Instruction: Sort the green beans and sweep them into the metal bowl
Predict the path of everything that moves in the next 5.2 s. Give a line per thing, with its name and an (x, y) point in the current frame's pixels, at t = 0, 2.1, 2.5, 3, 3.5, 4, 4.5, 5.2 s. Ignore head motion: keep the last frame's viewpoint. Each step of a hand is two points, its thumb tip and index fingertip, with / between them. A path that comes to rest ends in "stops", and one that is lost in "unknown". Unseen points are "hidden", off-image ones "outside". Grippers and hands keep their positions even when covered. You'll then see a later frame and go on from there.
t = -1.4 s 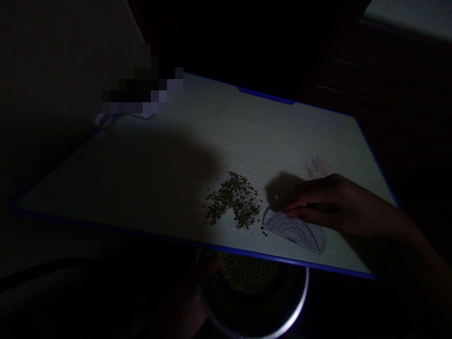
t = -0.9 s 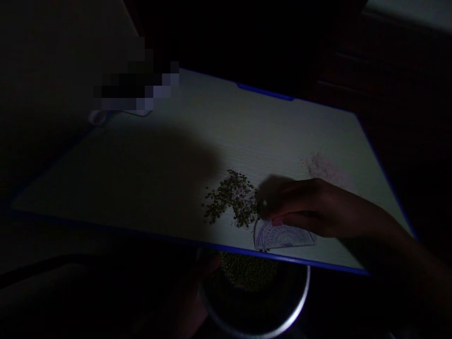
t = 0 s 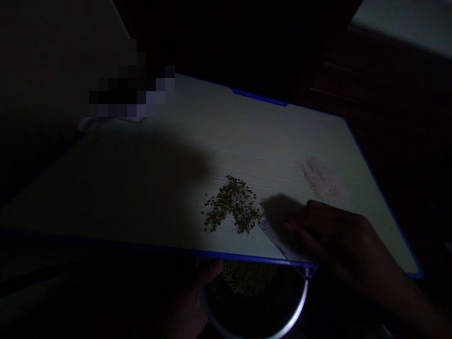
clear plastic protractor: (284, 241) (277, 173) (260, 172) (291, 213) (316, 223) (306, 237) (300, 227) (299, 232)
metal bowl: (254, 292) hidden (239, 289) (259, 295) (266, 296) (263, 299) (260, 300) (258, 299)
right hand: (297, 230)/(289, 239) (296, 159)/(286, 160) (256, 158)/(252, 168) (291, 203)/(285, 210) (326, 213)/(320, 218) (313, 225)/(302, 229) (306, 220)/(294, 222) (311, 228)/(296, 232)

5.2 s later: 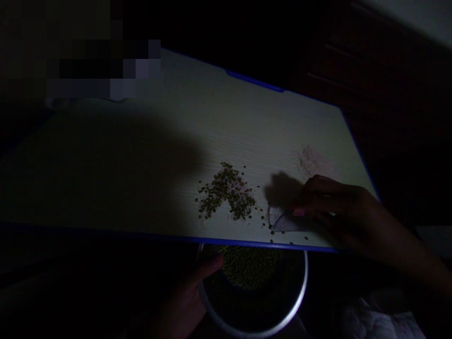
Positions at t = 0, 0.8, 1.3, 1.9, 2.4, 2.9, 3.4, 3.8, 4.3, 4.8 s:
clear plastic protractor: (294, 218) (298, 213) (297, 224) (288, 234) (290, 218) (292, 206) (286, 218) (286, 223) (286, 229) (285, 230)
metal bowl: (253, 282) (251, 281) (251, 281) (257, 280) (248, 282) (245, 276) stops
left hand: (224, 255)/(216, 249) (218, 261)/(213, 252) (219, 229)/(231, 213) (228, 252)/(229, 245) (220, 255)/(217, 251) (212, 252)/(212, 249) (217, 254)/(216, 250) stops
right hand: (306, 213)/(291, 217) (316, 213)/(303, 215) (306, 214)/(297, 218) (303, 228)/(291, 235) (302, 207)/(294, 210) (304, 198)/(296, 198) (298, 211)/(289, 212) (298, 214)/(288, 217) (300, 224)/(288, 223) (300, 223)/(289, 224)

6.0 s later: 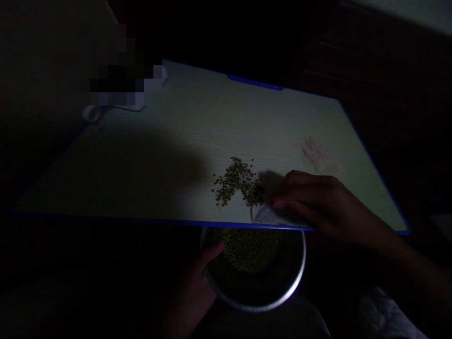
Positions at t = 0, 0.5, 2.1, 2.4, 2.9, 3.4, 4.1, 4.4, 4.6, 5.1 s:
clear plastic protractor: (275, 216) (279, 232) (282, 191) (301, 198) (296, 212) (296, 214) (273, 214) (286, 206) (289, 201) (290, 209)
left hand: (218, 250)/(218, 237) (223, 240)/(223, 239) (229, 237)/(224, 237) (232, 235)/(230, 230) (233, 233)/(232, 231) (225, 237)/(227, 229) (226, 235)/(225, 230) (218, 239)/(215, 234) (228, 247)/(216, 241) (221, 238)/(218, 232)
right hand: (280, 205)/(271, 209) (289, 220)/(280, 224) (285, 180)/(277, 185) (312, 190)/(304, 193) (305, 202)/(294, 204) (305, 206)/(294, 206) (280, 208)/(272, 208) (298, 202)/(289, 203) (301, 196)/(290, 196) (305, 205)/(296, 206)

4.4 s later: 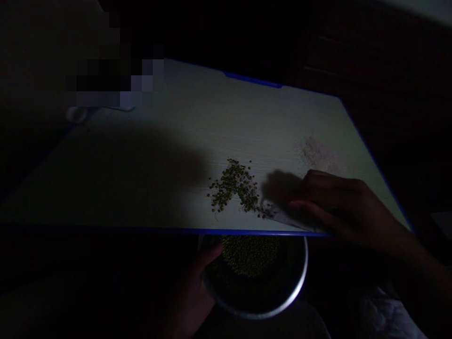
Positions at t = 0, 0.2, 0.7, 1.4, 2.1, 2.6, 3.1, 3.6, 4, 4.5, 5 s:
clear plastic protractor: (287, 213) (289, 207) (291, 215) (292, 220) (291, 214) (286, 222) (282, 217) (284, 208) (283, 213) (278, 209) (283, 222)
left hand: (215, 245)/(213, 240) (226, 254)/(214, 248) (219, 244)/(216, 238) (225, 261)/(213, 249) (227, 257)/(215, 246) (231, 271)/(215, 254) (221, 239)/(220, 237) unknown
right hand: (299, 208)/(289, 209) (302, 202)/(291, 201) (306, 212)/(297, 212) (303, 215)/(292, 219) (302, 210)/(294, 213) (294, 217)/(286, 217) (293, 212)/(286, 213) (298, 206)/(288, 206) (293, 211)/(285, 211) (284, 206)/(279, 207) (301, 213)/(290, 215)

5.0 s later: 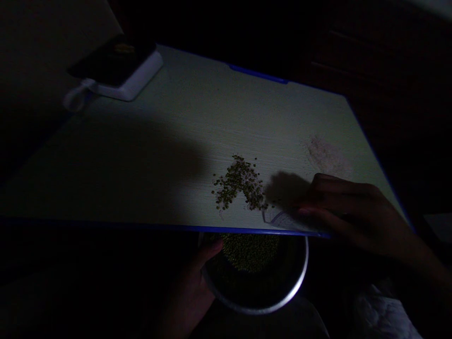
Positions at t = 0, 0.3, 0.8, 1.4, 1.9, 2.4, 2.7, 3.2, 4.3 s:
clear plastic protractor: (290, 221) (308, 208) (305, 207) (305, 215) (302, 214) (309, 205) (306, 195) (298, 208) (291, 217)
left hand: (216, 240)/(214, 239) (230, 262)/(215, 248) (216, 255)/(208, 239) (220, 244)/(216, 239) (223, 264)/(213, 247) (221, 256)/(212, 244) (220, 244)/(215, 237) unknown
right hand: (309, 213)/(297, 215) (327, 201)/(318, 200) (323, 204)/(310, 202) (320, 211)/(307, 209) (315, 210)/(302, 209) (323, 194)/(314, 193) (325, 184)/(317, 184) (318, 206)/(306, 204) (307, 211)/(293, 208)

